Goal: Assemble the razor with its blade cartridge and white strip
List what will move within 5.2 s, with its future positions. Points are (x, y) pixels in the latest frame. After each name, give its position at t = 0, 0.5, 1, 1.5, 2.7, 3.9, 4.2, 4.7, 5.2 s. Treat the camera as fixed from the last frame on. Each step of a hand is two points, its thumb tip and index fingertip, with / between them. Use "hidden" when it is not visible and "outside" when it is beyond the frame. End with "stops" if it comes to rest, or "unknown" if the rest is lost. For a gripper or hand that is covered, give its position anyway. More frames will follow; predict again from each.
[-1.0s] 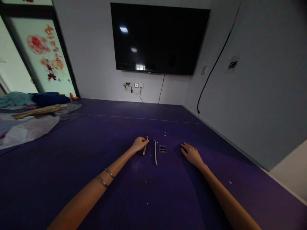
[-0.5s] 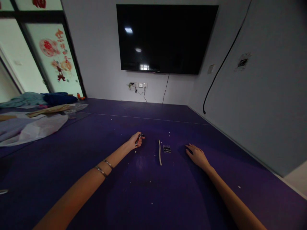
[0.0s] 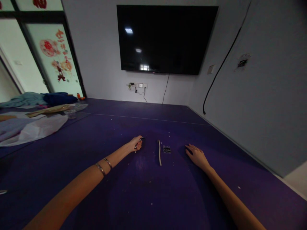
grey and black razor handle: (138, 143) (138, 144) (145, 138) (157, 141) stops
white toothbrush: (160, 153) (160, 153) (160, 153) (160, 153) (165, 148) (173, 138) stops
right hand: (187, 150)/(186, 146) (187, 151)/(186, 146) (186, 151)/(185, 146) (187, 151)/(186, 146) (165, 146)/(167, 150) (179, 139)/(176, 137) stops

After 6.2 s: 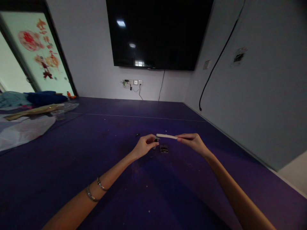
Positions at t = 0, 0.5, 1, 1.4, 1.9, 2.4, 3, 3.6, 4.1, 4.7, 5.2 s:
grey and black razor handle: (155, 142) (156, 143) (156, 143) (156, 143) (156, 144) (156, 145) (148, 138) (151, 137) (152, 138) stops
white toothbrush: (174, 137) (174, 137) (174, 139) (176, 138) (176, 140) (179, 137) (176, 132) (165, 146) (164, 153) (168, 150) (162, 152)
left hand: (159, 143)/(158, 142) (159, 144)/(158, 143) (159, 144)/(158, 143) (159, 144)/(158, 143) (160, 145)/(158, 143) (160, 144)/(158, 143) (152, 136)/(152, 138) (153, 137)/(154, 141) (154, 138)/(156, 142) stops
right hand: (178, 139)/(175, 137) (178, 140)/(175, 137) (177, 141)/(175, 138) (179, 140)/(176, 138) (179, 142)/(177, 139) (181, 139)/(178, 136) (176, 135)/(175, 135) (166, 148)/(165, 157) (167, 155)/(165, 165) (167, 155)/(165, 164) (162, 156)/(160, 165)

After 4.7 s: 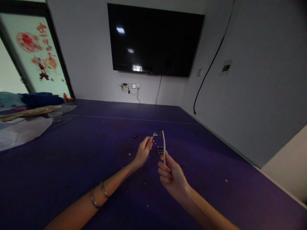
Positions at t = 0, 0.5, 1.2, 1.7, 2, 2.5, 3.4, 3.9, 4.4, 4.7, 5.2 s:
grey and black razor handle: (151, 139) (151, 139) (150, 140) (151, 141) (151, 140) (152, 141) (151, 140) (149, 139) (149, 145) (151, 147) (153, 149)
white toothbrush: (165, 149) (159, 150) (161, 147) (160, 148) (161, 147) (159, 150) (157, 153) (155, 154) (172, 135) (172, 143) (172, 145)
left hand: (153, 140)/(154, 143) (153, 140)/(154, 143) (152, 140)/(154, 143) (153, 141)/(154, 143) (153, 141)/(154, 143) (153, 141)/(154, 144) (153, 141)/(154, 143) (150, 139)/(152, 142) (150, 139)/(154, 146) (152, 142)/(155, 149) (154, 144)/(156, 151)
right hand: (164, 153)/(162, 162) (159, 154)/(158, 162) (159, 152)/(159, 160) (159, 152)/(159, 160) (160, 153)/(159, 161) (159, 155)/(158, 163) (157, 156)/(156, 164) (156, 158)/(154, 167) (173, 138)/(171, 141) (174, 144)/(174, 149) (173, 145)/(174, 150)

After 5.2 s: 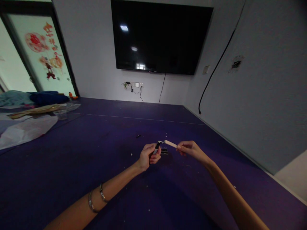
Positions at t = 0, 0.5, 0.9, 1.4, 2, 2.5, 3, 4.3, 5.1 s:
white toothbrush: (176, 146) (173, 148) (174, 147) (167, 141) (162, 155) (159, 162) (165, 152) (173, 140) (166, 139)
left hand: (157, 145)/(159, 153) (161, 150)/(158, 158) (159, 148)/(157, 156) (153, 142)/(155, 147) (156, 143)/(156, 150) (156, 143)/(156, 149) (156, 143)/(157, 150) (152, 141)/(155, 147) (153, 149)/(155, 150)
right hand: (177, 147)/(178, 152) (174, 149)/(176, 154) (174, 147)/(174, 152) (169, 145)/(166, 148) (164, 163)/(160, 166) (161, 167)/(157, 171) (164, 163)/(161, 168) (172, 147)/(167, 148) (166, 139)/(167, 145)

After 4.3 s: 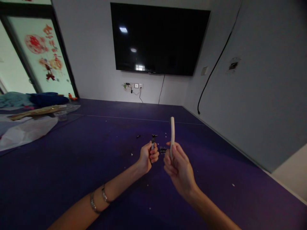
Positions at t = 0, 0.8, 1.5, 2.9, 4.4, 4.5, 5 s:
grey and black razor handle: (153, 146) (154, 152) (155, 153) (155, 151) (157, 145) stops
white toothbrush: (173, 139) (166, 138) (167, 141) (176, 132) (171, 142) (171, 139) (172, 146)
left hand: (152, 141)/(155, 146) (153, 148)/(155, 150) (155, 149)/(157, 151) (161, 143)/(158, 148) (161, 145)/(161, 143) stops
right hand: (172, 146)/(167, 147) (165, 139)/(167, 145) (167, 140)/(168, 146) (177, 133)/(176, 135) (174, 141)/(170, 143) (174, 140)/(170, 142) (175, 143)/(171, 144)

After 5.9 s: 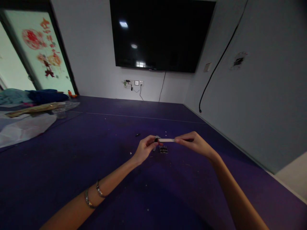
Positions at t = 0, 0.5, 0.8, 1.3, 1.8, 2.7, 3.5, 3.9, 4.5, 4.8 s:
grey and black razor handle: (156, 144) (155, 143) (155, 142) (154, 143) (155, 144) (153, 143) (154, 148) (154, 147) (144, 132) (147, 133)
white toothbrush: (174, 141) (172, 139) (174, 136) (170, 132) (166, 134) (174, 136) (173, 144) (172, 141) (177, 135) (163, 159)
left hand: (159, 143)/(160, 141) (158, 141)/(158, 139) (158, 140)/(157, 139) (155, 137)/(157, 137) (157, 139)/(159, 139) (158, 142)/(157, 139) (160, 144)/(159, 141) (159, 143)/(159, 140) (148, 128)/(148, 126) (151, 130)/(151, 128)
right hand: (176, 140)/(172, 140) (174, 140)/(171, 143) (176, 136)/(173, 141) (170, 133)/(167, 136) (167, 138)/(164, 141) (175, 138)/(172, 139) (174, 143)/(171, 144) (174, 143)/(171, 145) (174, 133)/(171, 135) (161, 151)/(163, 155)

